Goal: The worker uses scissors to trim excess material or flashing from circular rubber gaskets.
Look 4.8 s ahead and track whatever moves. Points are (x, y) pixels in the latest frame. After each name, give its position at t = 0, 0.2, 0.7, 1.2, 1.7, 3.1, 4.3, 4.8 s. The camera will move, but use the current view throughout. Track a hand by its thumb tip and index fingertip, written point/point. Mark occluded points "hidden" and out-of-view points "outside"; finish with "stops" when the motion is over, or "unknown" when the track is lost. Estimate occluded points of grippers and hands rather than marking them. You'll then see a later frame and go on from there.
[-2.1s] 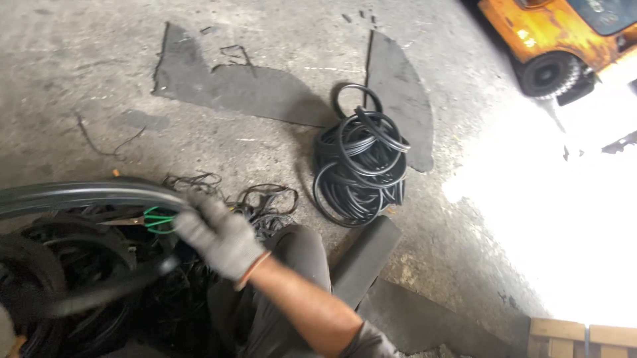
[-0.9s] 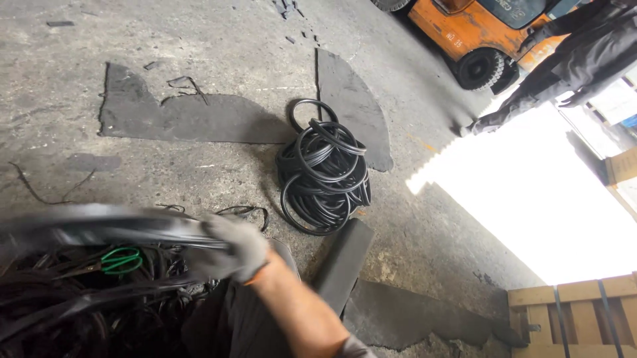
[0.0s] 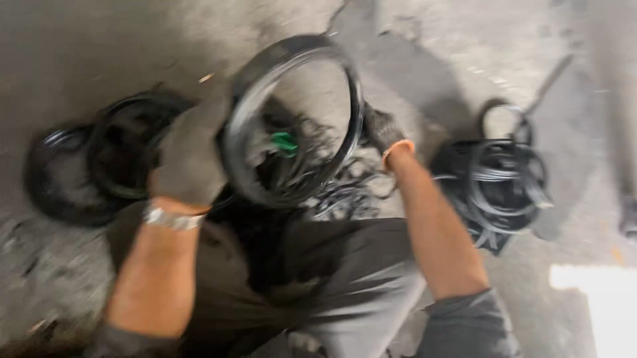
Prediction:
black rubber gasket ring: (294, 121) (230, 147) (220, 165) (222, 192) (245, 196) (267, 183) (259, 179) (249, 185)
green-handled scissors: (277, 139) (277, 139) (281, 165) (296, 170) (308, 232) (255, 328) (271, 290) (254, 289)
left hand: (213, 98)/(255, 130) (220, 115)/(244, 133) (205, 143)/(238, 157) (202, 147)/(226, 156) (209, 153)/(242, 146) (250, 161)/(275, 145) (226, 149)/(256, 137) (210, 149)/(250, 147)
right hand: (363, 115)/(359, 114) (307, 155)/(321, 159) (292, 172)/(303, 169) (306, 175)/(316, 177) (332, 225)/(343, 212) (339, 270)/(301, 282) (311, 279)/(329, 258) (299, 273)/(317, 253)

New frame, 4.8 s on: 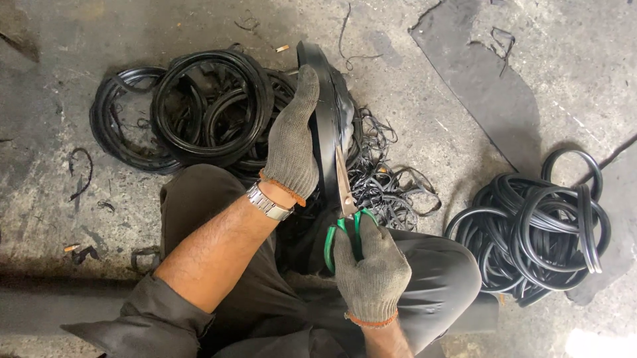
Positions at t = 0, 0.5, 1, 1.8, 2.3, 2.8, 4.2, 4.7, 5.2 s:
black rubber gasket ring: (325, 127) (336, 115) (337, 107) (336, 117) (352, 113) (352, 149) (327, 111) (332, 127) (331, 125)
green-handled scissors: (347, 204) (357, 179) (356, 161) (356, 191) (371, 157) (427, 144) (357, 209) (344, 229) (345, 220)
left hand: (308, 80)/(334, 93) (331, 101)/(340, 90) (332, 98)/(352, 102) (326, 104)/(338, 94) (358, 139)/(363, 134) (339, 128)/(354, 133) (320, 68)/(340, 84) (317, 67)/(340, 81) (317, 65)/(344, 86)
right hand: (339, 228)/(360, 213) (344, 203)/(370, 190) (343, 186)/(370, 174) (346, 217)/(369, 206) (355, 180)/(371, 176) (422, 157)/(428, 156) (349, 230)/(368, 211) (334, 256)/(355, 238) (332, 244)/(362, 234)

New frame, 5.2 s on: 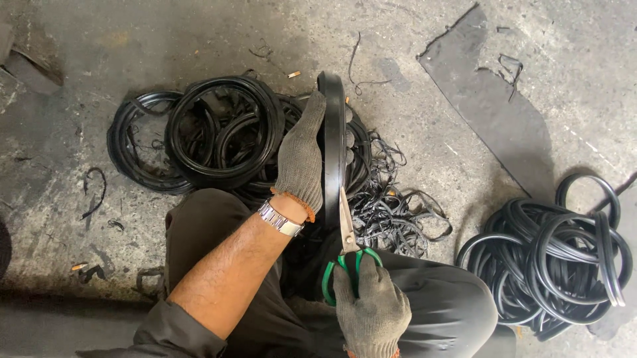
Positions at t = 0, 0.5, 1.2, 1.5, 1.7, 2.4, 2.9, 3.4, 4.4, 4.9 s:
black rubber gasket ring: (333, 151) (349, 153) (347, 156) (355, 161) (360, 158) (352, 163) (352, 168) (351, 166) (360, 160) (365, 180)
green-handled scissors: (349, 244) (368, 214) (359, 237) (368, 225) (376, 213) (364, 249) (359, 248) (359, 251) (371, 230) (400, 231)
left hand: (320, 97)/(346, 116) (339, 120)/(351, 134) (338, 122)/(354, 127) (348, 138)/(355, 134) (358, 150)/(362, 146) (344, 127)/(357, 142) (343, 130)/(360, 140) (343, 133)/(354, 135) (353, 143)/(367, 149) (367, 165)/(375, 158)
right hand: (337, 268)/(366, 257) (360, 242)/(380, 232) (347, 260)/(373, 248) (356, 247)/(379, 236) (369, 236)/(388, 226) (361, 272)/(378, 257) (349, 273)/(371, 260) (352, 274)/(372, 259) (359, 254)/(380, 243) (400, 252)/(405, 241)

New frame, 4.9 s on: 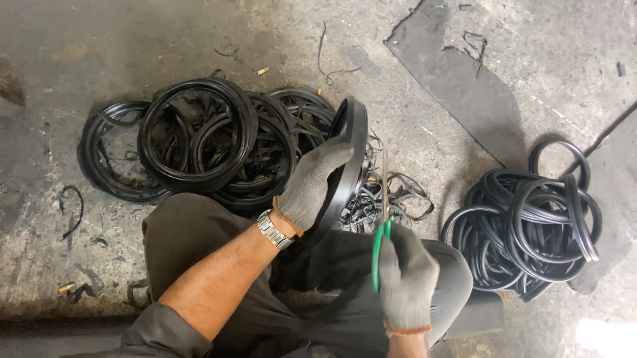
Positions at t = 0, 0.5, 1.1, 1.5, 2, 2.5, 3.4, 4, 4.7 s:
black rubber gasket ring: (346, 167) (333, 152) (326, 155) (327, 157) (340, 149) (333, 152) (333, 147) (325, 158) (332, 148)
green-handled scissors: (385, 217) (346, 249) (339, 242) (339, 234) (353, 213) (352, 210) (340, 230) (336, 238) (343, 211)
left hand: (346, 152)/(356, 144) (323, 121)/(330, 117) (312, 116)/(328, 115) (313, 116)/(339, 123) (329, 134)/(352, 141) (330, 145)/(338, 146) (323, 106)/(340, 127) (310, 104)/(334, 124) (321, 117)/(342, 135)
right hand: (385, 238)/(391, 226) (341, 276)/(359, 258) (327, 266)/(351, 254) (328, 257)/(350, 252) (344, 238)/(358, 226) (349, 234)/(362, 225) (328, 252)/(350, 242) (324, 259)/(350, 250) (331, 233)/(352, 226)

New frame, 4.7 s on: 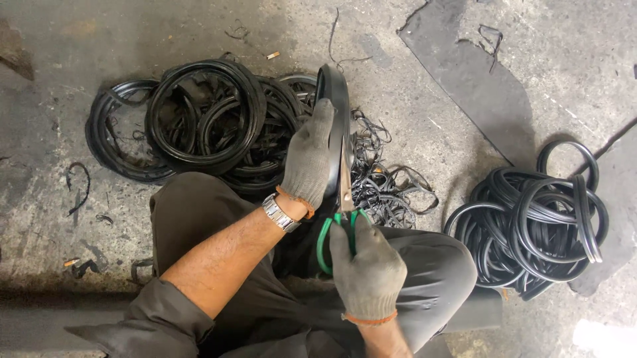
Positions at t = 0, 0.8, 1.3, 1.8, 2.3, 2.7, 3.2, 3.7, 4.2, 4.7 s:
black rubber gasket ring: (336, 139) (345, 164) (338, 141) (336, 139) (346, 131) (350, 161) (351, 156) (333, 136) (335, 140) (346, 145)
green-handled scissors: (346, 203) (377, 218) (351, 229) (344, 218) (363, 188) (387, 191) (364, 228) (342, 234) (344, 223) (368, 188)
left hand: (326, 107)/(347, 126) (342, 131)/(348, 124) (334, 111)/(342, 111) (327, 110)/(334, 107) (350, 126)/(360, 137) (349, 142)/(353, 133) (341, 121)/(352, 126) (325, 99)/(347, 117) (325, 103)/(343, 117) (347, 135)/(351, 131)
right hand: (334, 225)/(355, 218) (375, 237)/(384, 224) (347, 252)/(360, 236) (332, 239)/(353, 232) (355, 208)/(368, 205) (386, 207)/(395, 201) (358, 249)/(373, 234) (334, 258)/(354, 242) (332, 245)/(353, 239) (364, 209)/(374, 202)

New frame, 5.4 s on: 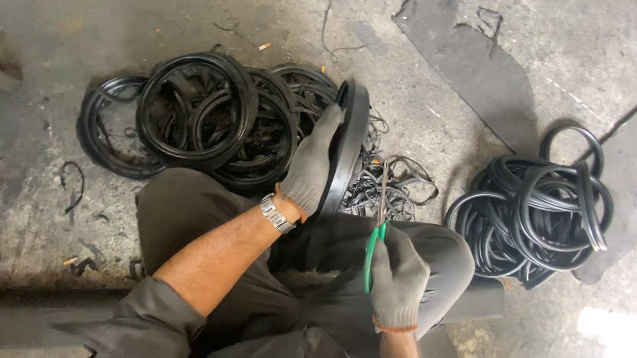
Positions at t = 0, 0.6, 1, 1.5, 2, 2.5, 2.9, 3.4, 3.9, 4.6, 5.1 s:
black rubber gasket ring: (346, 149) (330, 141) (345, 139) (333, 141) (328, 141) (351, 153) (339, 149) (330, 144) (338, 136) (352, 164) (336, 139)
green-handled scissors: (381, 221) (343, 224) (354, 198) (345, 229) (345, 205) (397, 186) (355, 233) (343, 226) (358, 198) (371, 222) (346, 228)
left hand: (339, 114)/(357, 130) (317, 93)/(342, 107) (347, 119)/(357, 144) (323, 109)/(334, 106) (329, 120)/(346, 131) (354, 145)/(354, 147) (335, 119)/(341, 120) (323, 111)/(341, 121) (344, 126)/(349, 129) (349, 137)/(362, 142) (333, 115)/(336, 108)
right hand: (377, 239)/(380, 227) (334, 247)/(354, 235) (345, 223)/(364, 212) (338, 253)/(357, 236) (335, 228)/(350, 219) (390, 205)/(396, 199) (352, 256)/(364, 238) (331, 250)/(352, 239) (350, 221)/(363, 212) (370, 244)/(376, 229) (336, 252)/(358, 236)

